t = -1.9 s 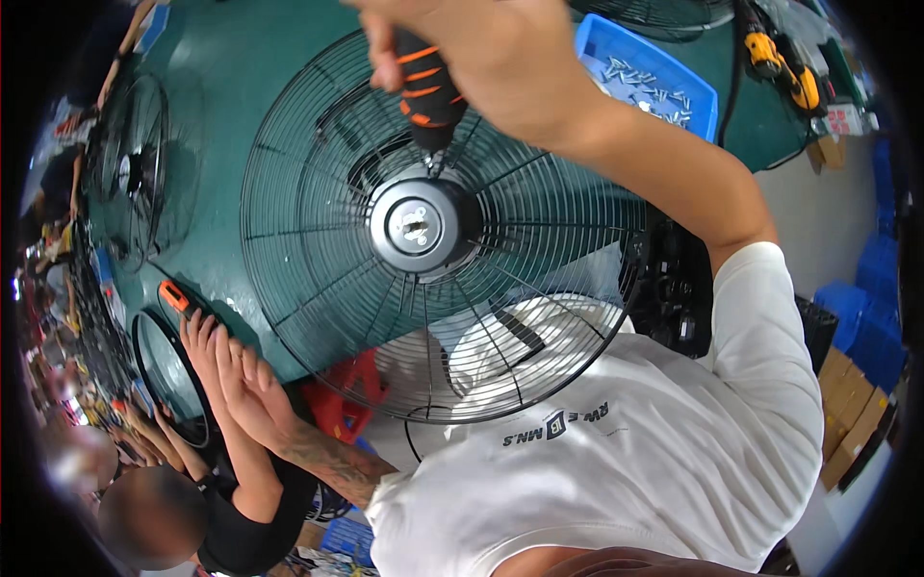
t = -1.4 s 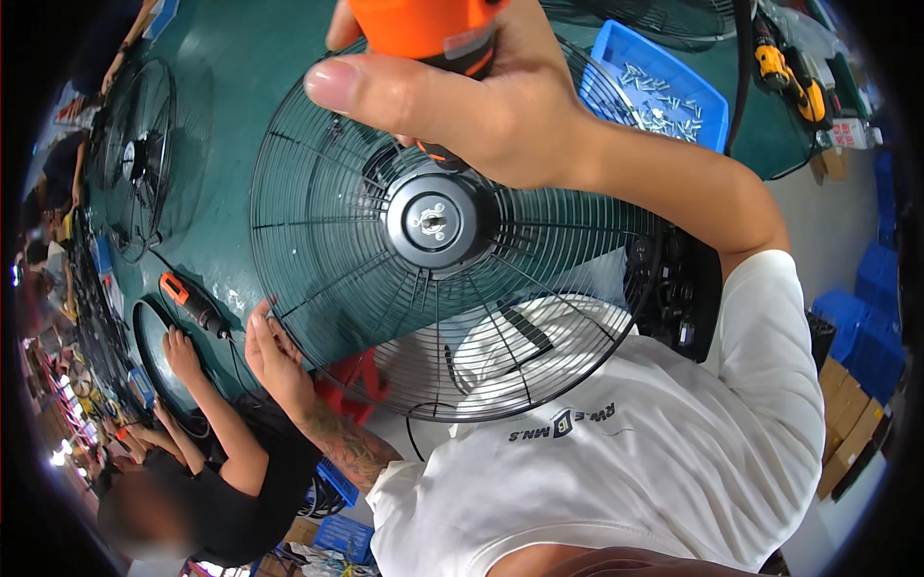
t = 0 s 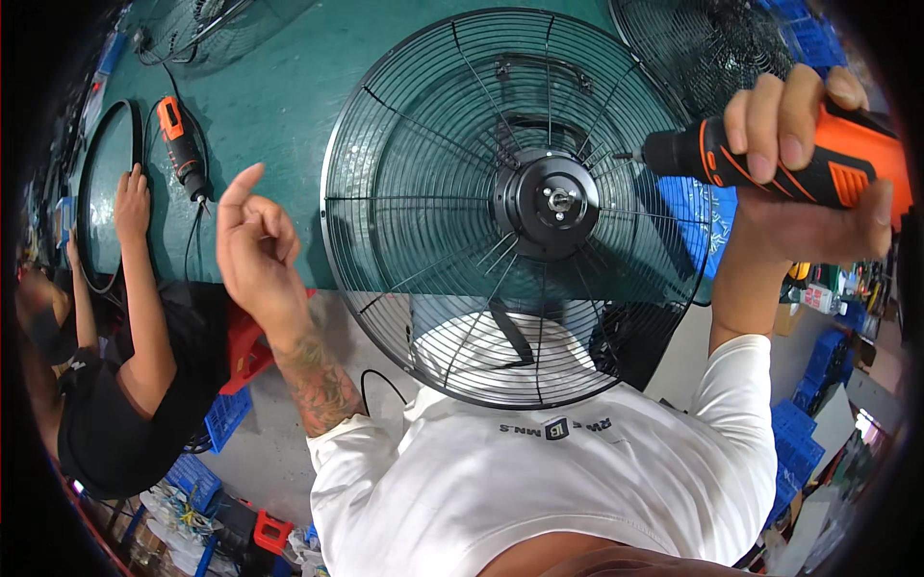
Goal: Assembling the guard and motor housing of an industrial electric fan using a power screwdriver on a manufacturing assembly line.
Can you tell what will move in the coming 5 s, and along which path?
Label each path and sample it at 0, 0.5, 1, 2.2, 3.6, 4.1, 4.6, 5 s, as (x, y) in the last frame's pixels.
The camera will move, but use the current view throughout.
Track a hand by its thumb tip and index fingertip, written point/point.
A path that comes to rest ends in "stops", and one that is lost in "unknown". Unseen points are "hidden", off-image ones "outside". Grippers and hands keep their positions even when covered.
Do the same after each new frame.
orange and black power screwdriver: (780, 153) (755, 291) (716, 353) (621, 69) (620, 66) (777, 184) (731, 391) (715, 411)
small silver screw: hidden (535, 239) (524, 273) (517, 161) stops
left hand: (244, 195)/(253, 156) (539, 298)/(555, 296) (532, 309)/(533, 297) (336, 188)/(335, 165) (253, 256)/(266, 214) (477, 254)/(484, 207) (513, 304)/(520, 251) (507, 304)/(516, 253)
right hand: (887, 230)/(838, 88) (896, 290)/(892, 196) (822, 422)/(811, 350) (600, 56)/(565, 15) (553, 130)/(494, 82) (758, 216)/(657, 61) (850, 459)/(834, 438) (817, 495)/(803, 495)

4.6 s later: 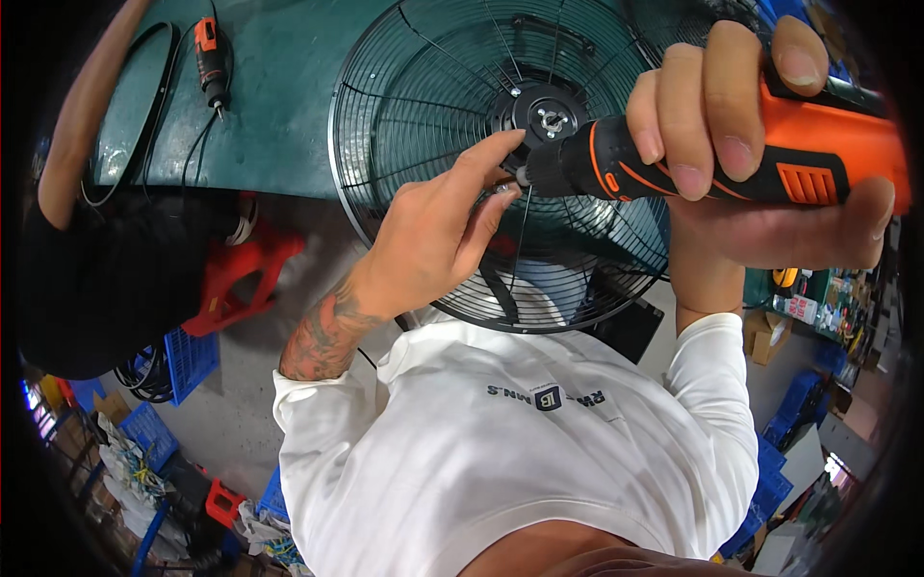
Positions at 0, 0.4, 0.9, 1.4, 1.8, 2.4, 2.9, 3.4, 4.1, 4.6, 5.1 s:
orange and black power screwdriver: (722, 151) (713, 158) (665, 125) (596, 54) (576, 74) (570, 90) (702, 219) (717, 240) (709, 235) (721, 191) (698, 140)
small silver screw: (505, 179) (498, 187) (495, 180) (505, 148) stops
small silver screw: hidden hidden hidden (296, 136) (283, 140) (396, 165) (519, 204) (520, 216) (526, 242) (569, 170) (569, 170)
left hand: (503, 197)/(515, 130) (497, 197)/(512, 130) (491, 193)/(496, 123) (278, 121)/(287, 98) (263, 113)/(296, 89) (425, 141)/(437, 96) (501, 210)/(529, 142) (510, 224)/(546, 157) (513, 249)/(558, 188) (453, 154)/(413, 78) (338, 102)/(330, 85)
right hand: (880, 257)/(816, 90) (864, 308)/(820, 108) (831, 241)/(705, 60) (604, 43)/(552, 11) (609, 97)/(536, 55) (609, 134)/(520, 63) (819, 400)/(829, 233) (804, 383)/(799, 234) (793, 368)/(780, 229) (793, 292)/(743, 148) (764, 172)/(690, 87)

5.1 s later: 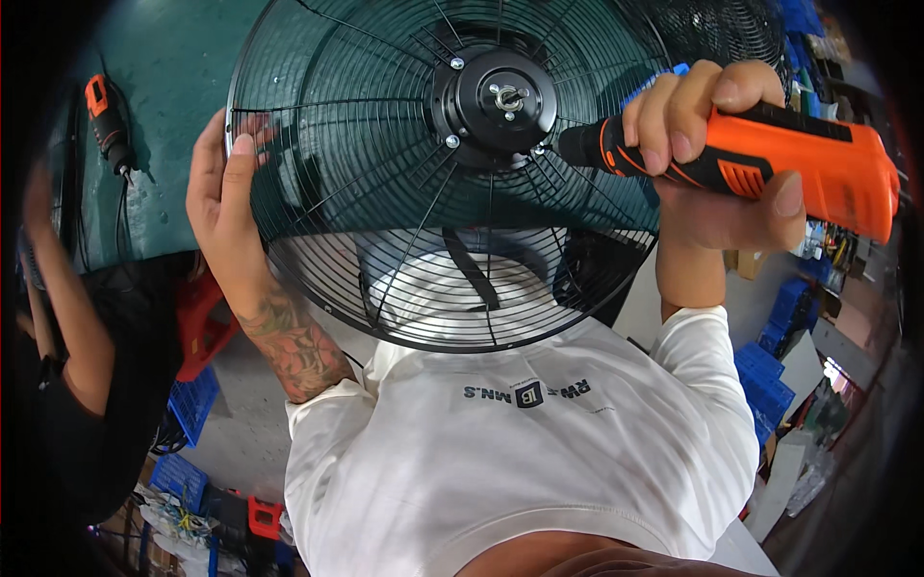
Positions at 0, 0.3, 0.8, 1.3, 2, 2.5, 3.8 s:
orange and black power screwdriver: (733, 156) (726, 172) (719, 170) (760, 82) (597, 34) outside outside
wire fan guard with motor attached: (494, 105) (495, 110) (499, 110) (491, 109) (465, 108) (464, 109) (498, 81)
left hand: (238, 137)/(227, 113) (244, 134)/(262, 103) (244, 130)/(265, 97) (233, 112)/(248, 82) (225, 117)/(238, 88) (230, 121)/(236, 91) (243, 124)/(260, 92)
right hand: (811, 211)/(729, 79) (791, 266)/(702, 109) (794, 282)/(694, 114) (857, 136)/(793, 24) (735, 14)/(714, 8) outside outside

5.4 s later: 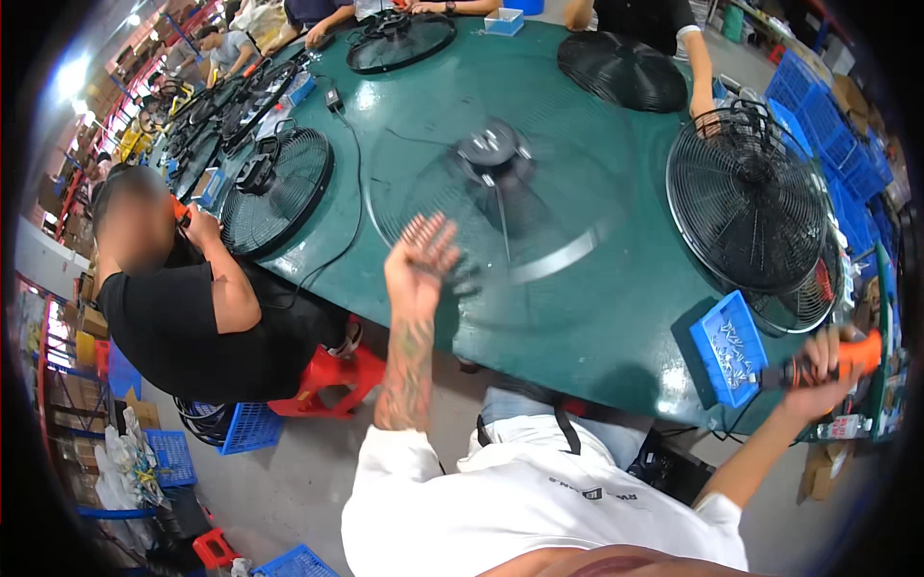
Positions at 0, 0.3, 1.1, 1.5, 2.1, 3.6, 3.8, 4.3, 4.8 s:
orange and black power screwdriver: (823, 365) (790, 485) (786, 388) stops
wire fan guard with motor attached: (494, 180) (416, 91) (403, 96) stops
black motor housing with handle: hidden hidden hidden hidden hidden (665, 443) (619, 373) (604, 334) (605, 338)
left hand: (419, 249)/(429, 222) (400, 132)/(400, 129) (607, 331)/(609, 324) (635, 415)/(665, 382) (622, 410)/(663, 373) (608, 475)/(653, 407) (584, 405)/(589, 348) (594, 381)/(571, 315) (589, 386)/(572, 314)
right hand: (857, 364)/(847, 326) (805, 487)/(803, 468) (800, 390)/(784, 372) (758, 492)/(753, 485) (635, 484)/(640, 494) (699, 436)/(709, 419) (637, 309)/(637, 296) (610, 350)/(638, 288) (593, 369)/(616, 304)

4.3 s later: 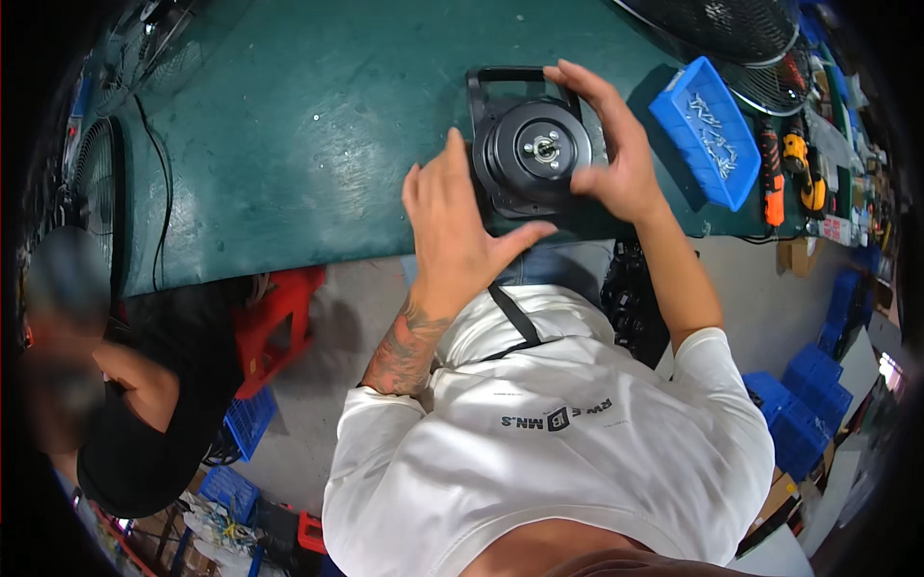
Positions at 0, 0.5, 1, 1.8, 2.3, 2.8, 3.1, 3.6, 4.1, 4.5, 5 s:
black motor housing with handle: (531, 149) (536, 151) (534, 150) (535, 150) (521, 119) (514, 104) (515, 101) (508, 104) (512, 128) (515, 148) (515, 148)
black wire fan guard: (715, 17) (715, 17) (715, 17) (715, 17) (715, 17) (715, 17) outside hidden hidden (464, 38) (499, 113)
left hand: (541, 220)/(466, 137) (536, 227)/(468, 134) (536, 224)/(466, 136) (528, 219)/(468, 140) (527, 192)/(444, 117) (524, 177)/(439, 102) (528, 177)/(445, 101) (511, 178)/(433, 110) (134, 162)/outside (278, 269)/(293, 149) (366, 299)/(358, 194)
right hand: (552, 175)/(565, 64) (534, 207)/(536, 96) (534, 209)/(534, 101) (528, 208)/(535, 100) (600, 147)/(639, 48) (769, 57)/(758, 57) (774, 2)/(759, 6) unknown

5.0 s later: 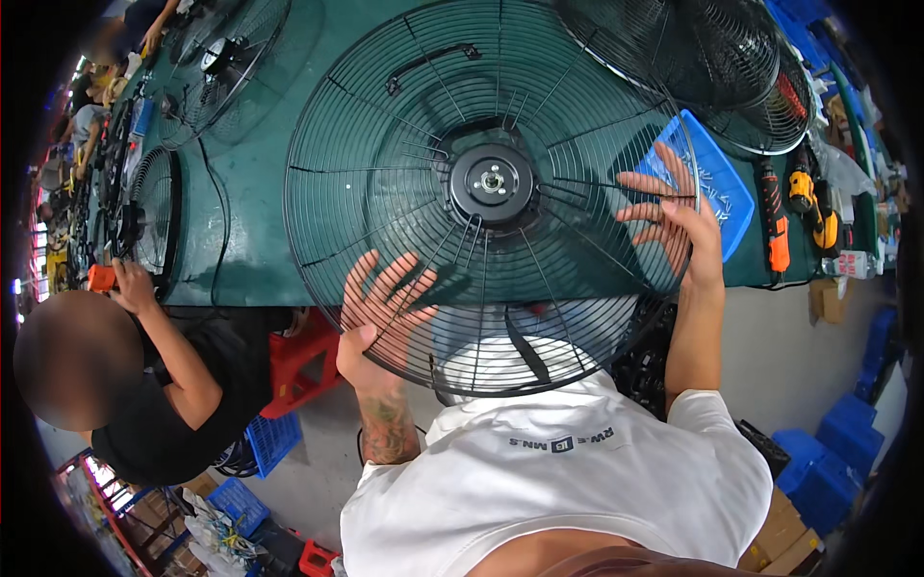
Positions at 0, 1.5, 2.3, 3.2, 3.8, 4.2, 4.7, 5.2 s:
black wire fan guard: (491, 188) (488, 227) (503, 227) (494, 229) stops
left hand: (370, 329)/(375, 251) (296, 267)/(345, 232) (307, 283)/(337, 243) (292, 260)/(333, 228) (294, 265)/(331, 233) (250, 283)/(278, 247) (632, 98)/(630, 78) (681, 213)/(669, 168)
right hand: (670, 199)/(657, 149) (563, 265)/(569, 170) (613, 197)/(624, 104) (670, 247)/(681, 198) (668, 240)/(678, 192) (739, 242)/(709, 232) (791, 252)/(764, 232) (790, 221)/(765, 205)

